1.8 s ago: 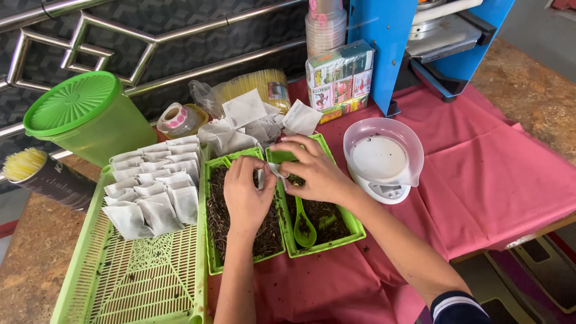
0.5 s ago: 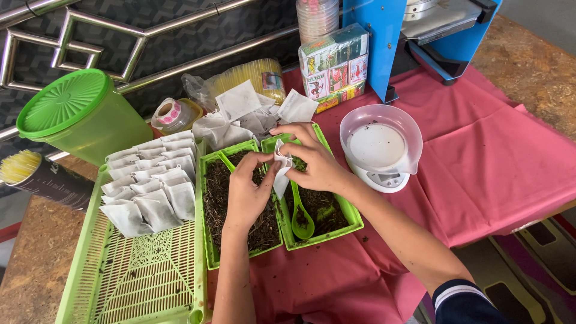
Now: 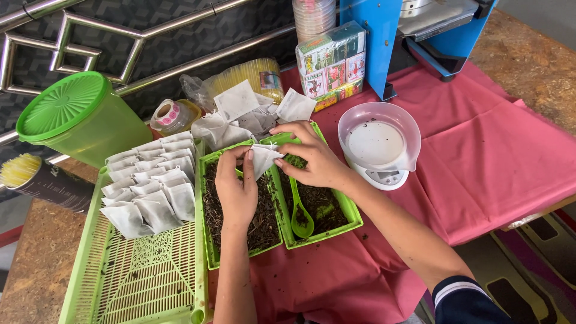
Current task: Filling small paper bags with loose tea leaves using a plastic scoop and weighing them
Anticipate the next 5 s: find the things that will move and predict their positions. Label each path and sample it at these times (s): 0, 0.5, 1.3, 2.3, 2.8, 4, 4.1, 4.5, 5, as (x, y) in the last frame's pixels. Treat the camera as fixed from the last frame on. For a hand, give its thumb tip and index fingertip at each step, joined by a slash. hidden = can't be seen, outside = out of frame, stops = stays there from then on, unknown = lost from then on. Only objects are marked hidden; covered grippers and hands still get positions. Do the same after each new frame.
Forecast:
white paper tea bag: (263, 159) (259, 155) (249, 151) (183, 159) (183, 160) (201, 156) (206, 158) (218, 154) (265, 162)
green plastic scoop: (238, 173) (238, 173) (238, 173) (238, 173) (198, 187) (175, 177) (179, 173) (196, 156) (272, 149)
green plastic scoop: (301, 216) (301, 216) (298, 196) (284, 154) (291, 170) stops
left hand: (247, 153)/(249, 148) (240, 153)/(242, 147) (232, 152)/(230, 148) (164, 159)/(162, 158) (164, 161)/(163, 159) (184, 158)/(186, 152) (190, 156)/(190, 153) (205, 158)/(204, 153) (258, 163)/(258, 161)
right hand: (279, 162)/(280, 159) (278, 159)/(266, 141) (282, 171)/(281, 170) (286, 163)/(286, 161) (221, 165)/(234, 162) (234, 159)/(230, 155) (237, 157)/(233, 152) (267, 127)/(267, 119) (312, 119)/(310, 115)

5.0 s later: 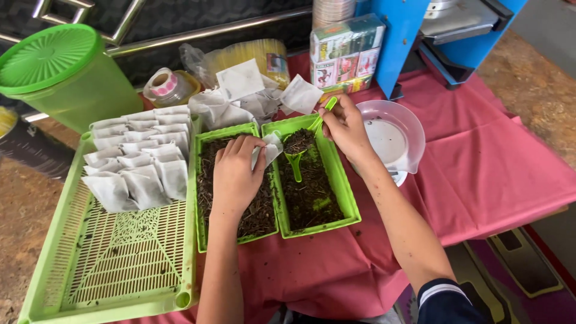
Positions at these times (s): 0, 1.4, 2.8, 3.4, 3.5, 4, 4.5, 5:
white paper tea bag: (269, 149) (270, 154) (259, 158) (262, 158) (255, 157) (209, 142) (185, 147) (187, 140)
green plastic scoop: (304, 137) (303, 134) (285, 142) (289, 145) (284, 138) (260, 126) (219, 136) (225, 141)
left hand: (261, 150)/(262, 147) (283, 161)/(271, 131) (281, 164)/(257, 121) (277, 161)/(265, 123) (270, 156)/(259, 121) (224, 137)/(195, 111) (189, 137)/(160, 117) (200, 143)/(171, 116)
right hand: (321, 109)/(320, 105) (306, 123)/(308, 119) (297, 141)/(289, 133) (299, 145)/(288, 136) (304, 138)/(292, 127) (281, 121)/(269, 111) (242, 139)/(229, 138) (238, 136)/(228, 133)

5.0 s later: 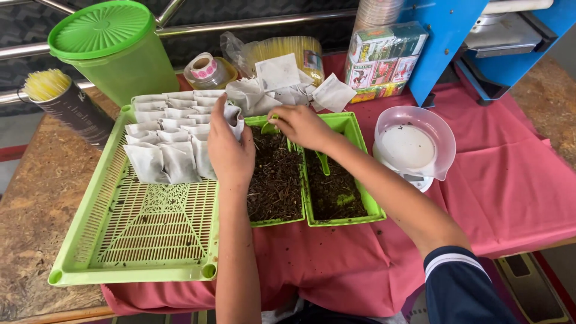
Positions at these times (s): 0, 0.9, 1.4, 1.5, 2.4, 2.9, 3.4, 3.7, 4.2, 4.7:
white paper tea bag: (234, 121) (261, 129) (290, 148) (291, 149) (277, 148) (264, 135) (234, 129) (255, 133) (259, 132) (253, 132)
green plastic scoop: (269, 126) (306, 128) (321, 137) (320, 137) (296, 127) (286, 102) (269, 127) (274, 131) (277, 136) (279, 139)
left hand: (243, 126)/(224, 96) (275, 130)/(263, 99) (298, 161)/(291, 115) (299, 162)/(295, 117) (287, 157)/(273, 110) (278, 137)/(253, 93) (239, 118)/(215, 94) (265, 135)/(250, 106) (267, 139)/(251, 110) (261, 132)/(257, 126)
right hand: (276, 124)/(266, 121) (313, 110)/(311, 115) (341, 114)/(339, 117) (340, 114)/(337, 117) (297, 130)/(291, 124) (309, 104)/(300, 93) (275, 126)/(265, 119) (277, 125)/(267, 125) (277, 126)/(274, 131) (283, 123)/(279, 127)

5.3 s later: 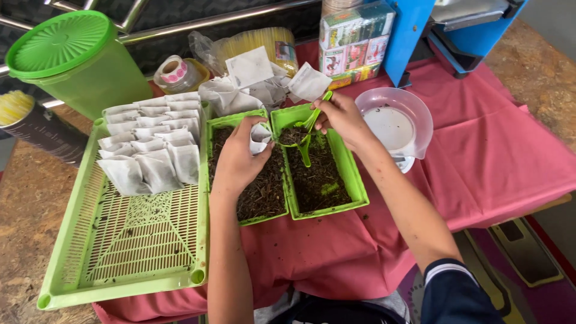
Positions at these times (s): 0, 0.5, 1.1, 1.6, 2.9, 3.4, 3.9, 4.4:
white paper tea bag: (260, 138) (268, 146) (262, 146) (259, 147) (239, 142) (289, 138) (323, 140) (334, 140)
green plastic scoop: (300, 131) (296, 133) (283, 127) (277, 119) (267, 127) stops
left hand: (268, 143)/(263, 118) (278, 155)/(276, 122) (269, 154)/(261, 110) (269, 154)/(259, 108) (240, 130)/(219, 94) (269, 131)/(257, 102) (274, 131)/(262, 109) (274, 132)/(263, 108)
right hand: (317, 101)/(313, 105) (316, 105)/(311, 109) (304, 97)/(299, 99) (275, 125)/(266, 118) (261, 137)/(261, 110) (294, 154)/(288, 130) (334, 152)/(324, 123) (340, 154)/(340, 132)

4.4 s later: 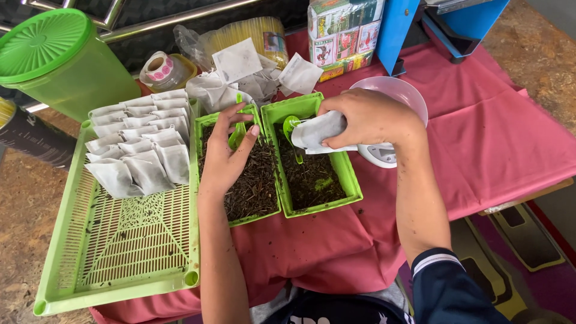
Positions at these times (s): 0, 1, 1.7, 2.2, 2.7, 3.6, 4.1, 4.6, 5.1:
white paper tea bag: (320, 132) (289, 118) (277, 129) (274, 134) (278, 136) (275, 135) (280, 139) stops
left hand: (256, 127)/(244, 103) (279, 143)/(277, 126) (265, 128)/(266, 122) (257, 127)/(262, 125) (264, 130)/(267, 127) (265, 125)/(263, 132) (272, 129)/(268, 134) stops
right hand: (326, 148)/(326, 124) (287, 140)/(283, 110) (290, 114)/(289, 127) (285, 118)/(281, 126) (286, 124)/(287, 132) (286, 121)/(289, 115) (282, 130)/(281, 119) (285, 126)/(282, 119) (285, 124)/(282, 118)

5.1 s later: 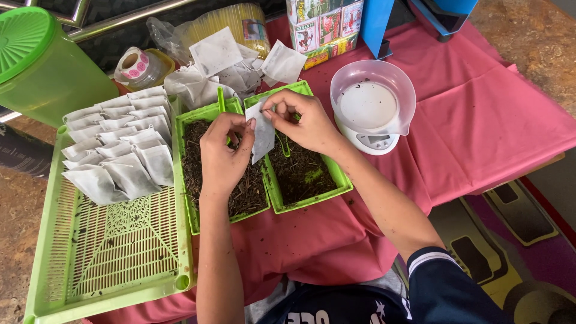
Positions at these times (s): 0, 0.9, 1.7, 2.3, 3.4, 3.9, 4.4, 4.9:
white paper tea bag: (261, 131) (255, 125) (262, 118) (258, 118) (272, 126) (267, 132) (228, 126) (233, 131)
left hand: (251, 119)/(248, 125) (240, 116)/(240, 122) (258, 127)/(250, 108) (250, 125)/(245, 114) (253, 125)/(254, 127) (251, 124)/(253, 123) (212, 120)/(217, 121) (219, 121)/(223, 122)
right hand: (268, 114)/(264, 108) (282, 100)/(281, 94) (268, 127)/(263, 104) (271, 108)/(268, 101) (277, 97)/(271, 97) (265, 114)/(269, 118) (336, 142)/(327, 150) (384, 164)/(386, 144)

